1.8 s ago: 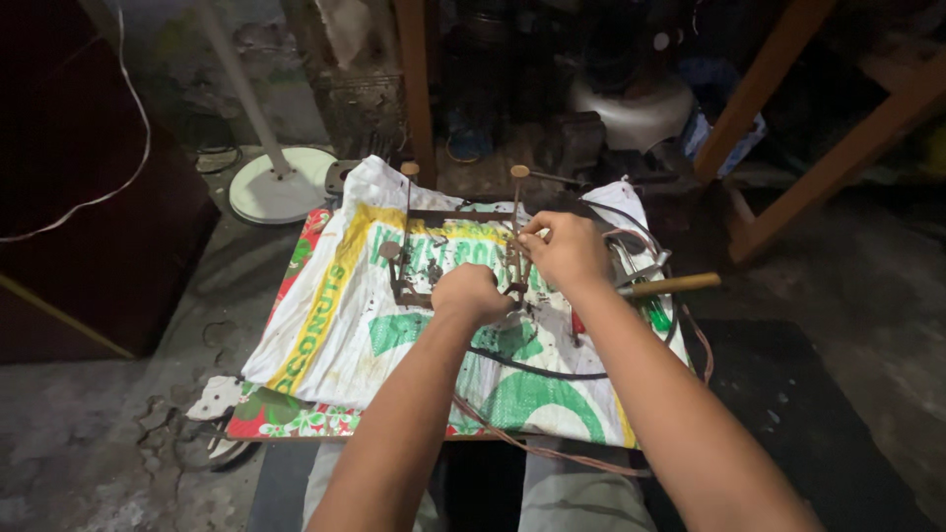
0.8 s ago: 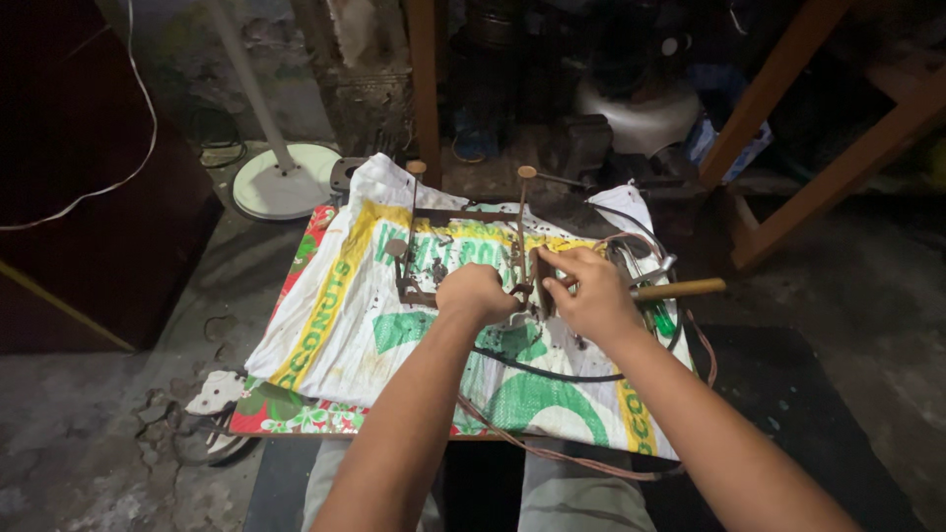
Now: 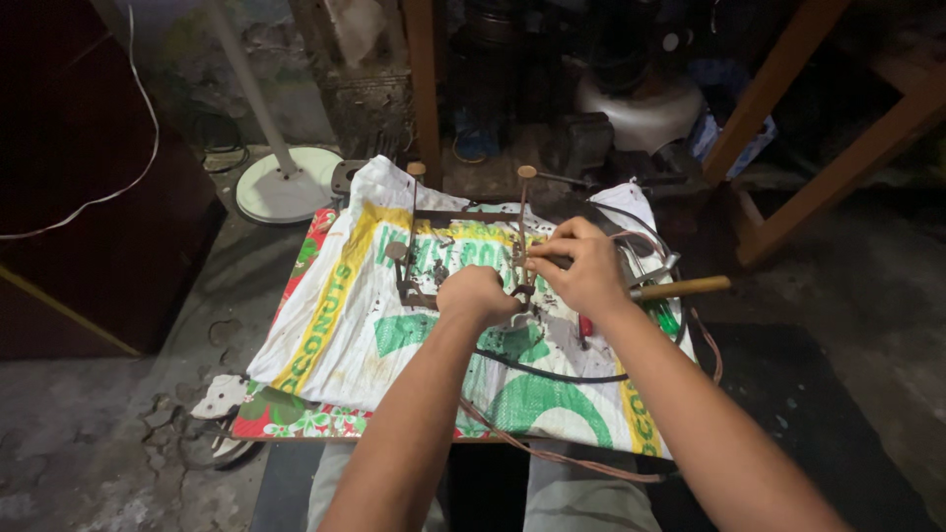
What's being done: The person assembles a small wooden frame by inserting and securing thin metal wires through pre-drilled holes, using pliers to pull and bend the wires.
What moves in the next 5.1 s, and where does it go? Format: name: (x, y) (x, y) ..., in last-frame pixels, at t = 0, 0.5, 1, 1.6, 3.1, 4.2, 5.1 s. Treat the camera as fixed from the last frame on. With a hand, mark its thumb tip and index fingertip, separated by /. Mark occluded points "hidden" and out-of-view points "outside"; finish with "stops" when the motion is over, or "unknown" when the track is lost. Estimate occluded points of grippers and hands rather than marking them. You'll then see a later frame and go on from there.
right hand: (528, 264)/(533, 249) (522, 250)/(523, 238) (527, 248)/(529, 238) (526, 244)/(526, 237) (539, 263)/(531, 250) (542, 257)/(528, 249) (539, 235)/(538, 226)

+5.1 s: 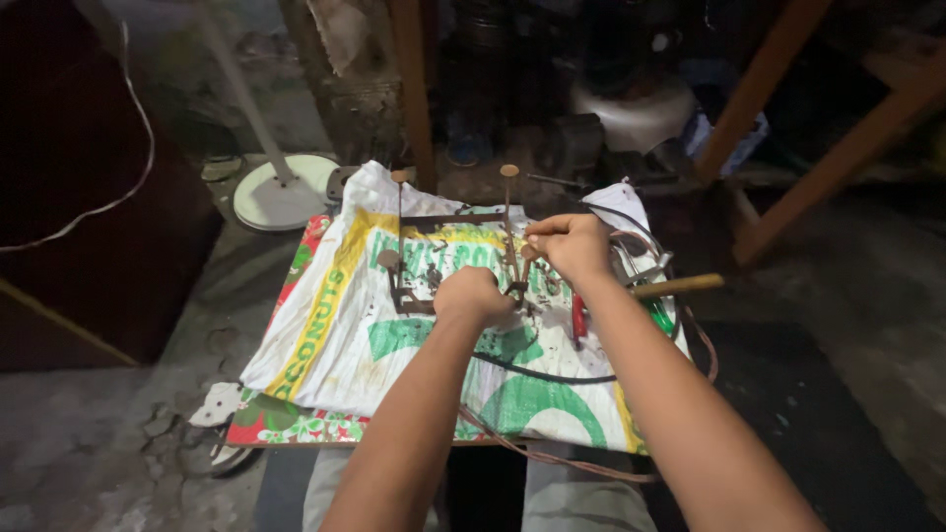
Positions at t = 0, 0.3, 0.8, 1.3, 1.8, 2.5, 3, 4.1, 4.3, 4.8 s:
olive-handled pliers: hidden hidden hidden (617, 297) (624, 296) (624, 299) (624, 302) (614, 295) (611, 295) (633, 270)
wooden-handled hammer: (668, 287) (668, 287) (668, 287) (644, 290) (657, 291) stops
twisted reddish-brown wire: (606, 473) (606, 473) (611, 474) (627, 479) (624, 480) (624, 480) (624, 480) (624, 480) (616, 479) (616, 439)
right hand: (528, 237)/(528, 228) (569, 257)/(572, 247) (594, 270)/(600, 265) (622, 274)/(622, 262) (621, 269)/(610, 258) (590, 261)/(573, 248) (608, 286)/(629, 275) (590, 292)/(629, 261) (587, 284)/(620, 266) (606, 226)/(625, 216)

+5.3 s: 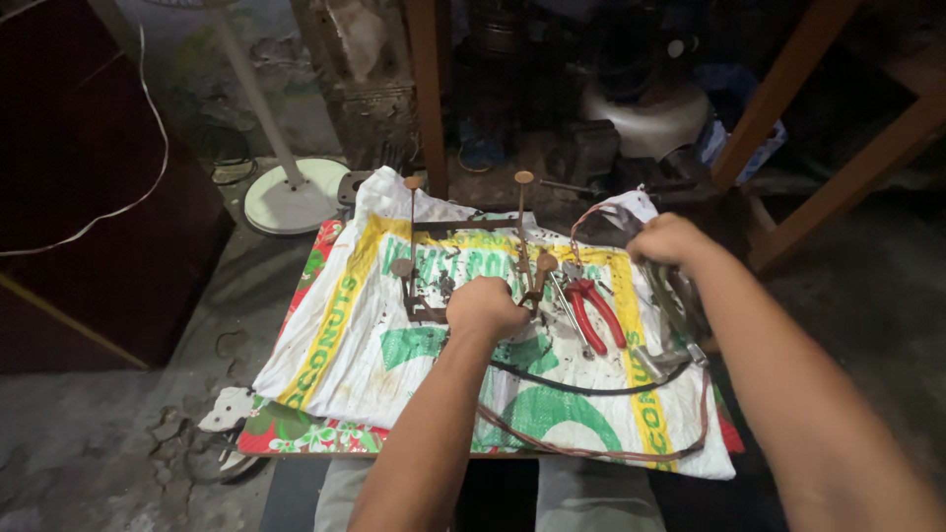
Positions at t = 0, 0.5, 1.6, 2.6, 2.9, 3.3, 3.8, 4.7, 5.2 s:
olive-handled pliers: (662, 281) (633, 242) hidden (641, 308) (639, 297) (636, 282) (632, 261) (644, 290) (615, 304)
red-handled pliers: (587, 303) (587, 303) (587, 303) (587, 303) (586, 322) (611, 309) (618, 296) (615, 288) (615, 288)
wooden-handled hammer: (689, 353) (689, 353) (681, 346) hidden hidden hidden hidden (645, 301) (645, 301)
flat gray metal file: hidden (681, 168) (623, 258) (613, 249) (641, 277) (670, 269) (643, 232) (657, 255) (665, 268)
right hand: (627, 255)/(630, 250) (655, 196)/(664, 169) (676, 377)/(657, 354) (596, 284)/(625, 262) (558, 316)/(595, 295) (602, 293)/(623, 264) (606, 243)/(628, 241) (615, 289)/(613, 279) (644, 339)/(615, 332)

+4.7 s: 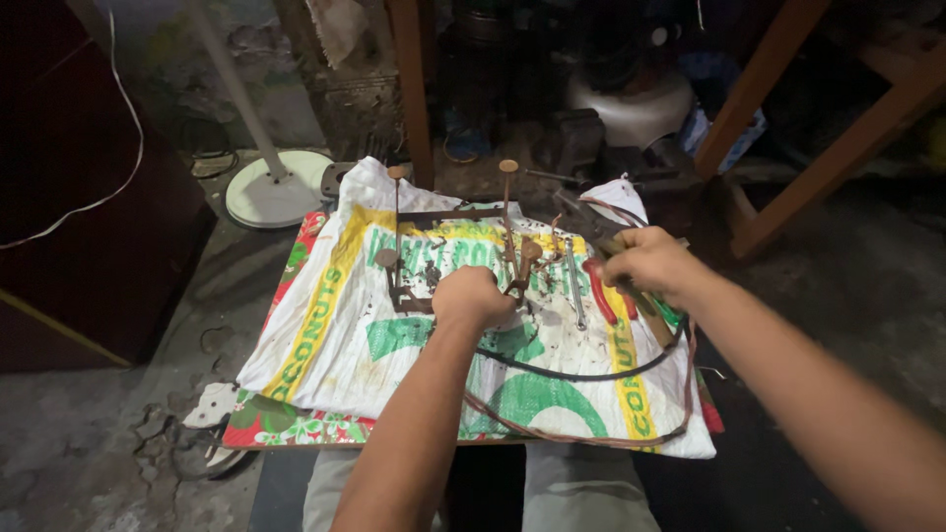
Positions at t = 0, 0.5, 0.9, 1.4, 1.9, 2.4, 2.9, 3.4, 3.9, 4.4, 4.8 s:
olive-handled pliers: (628, 273) (601, 288) (587, 286) (581, 286) (578, 287) (579, 288) (575, 284) (576, 286) (576, 299) stops
right hand: (599, 273)/(598, 264) (629, 322)/(600, 317) (613, 328)/(580, 313) (612, 329)/(579, 315) (614, 332)/(580, 318) (614, 334)/(578, 313) (618, 325)/(591, 319) (614, 338)/(579, 317) (616, 349)/(577, 321) (615, 350)/(577, 323) (608, 343)/(573, 319)

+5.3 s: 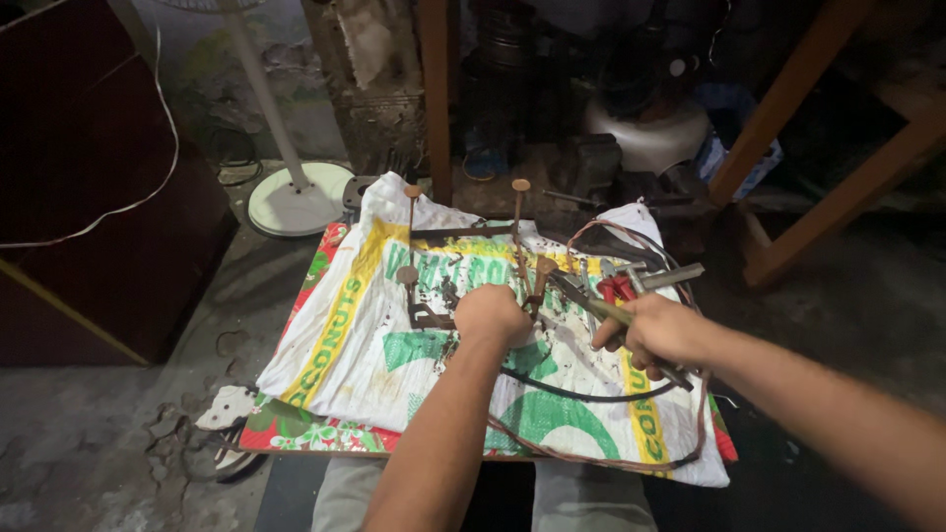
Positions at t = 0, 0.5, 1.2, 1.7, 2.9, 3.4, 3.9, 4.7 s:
olive-handled pliers: (602, 309) (595, 315) (605, 297) (612, 327) (577, 282) stops
right hand: (639, 352)/(599, 342) (626, 360)/(591, 336) (643, 342)/(602, 335) (649, 379)/(607, 351) (669, 306)/(659, 287) (564, 301)/(548, 279) (566, 292)/(553, 279) (575, 278)/(556, 270)

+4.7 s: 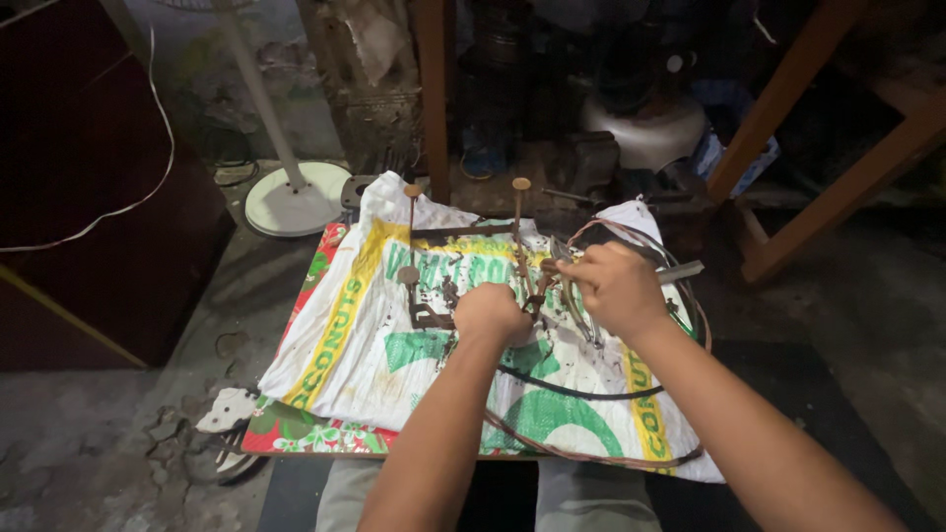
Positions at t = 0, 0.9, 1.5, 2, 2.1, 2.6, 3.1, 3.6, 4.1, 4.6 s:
right hand: (574, 275)/(555, 268) (543, 266)/(552, 266) (544, 270)/(551, 270) (544, 276)/(558, 278) (547, 266)/(565, 276) (541, 262)/(558, 266) (539, 259)/(556, 263) (542, 255)/(558, 262) stops

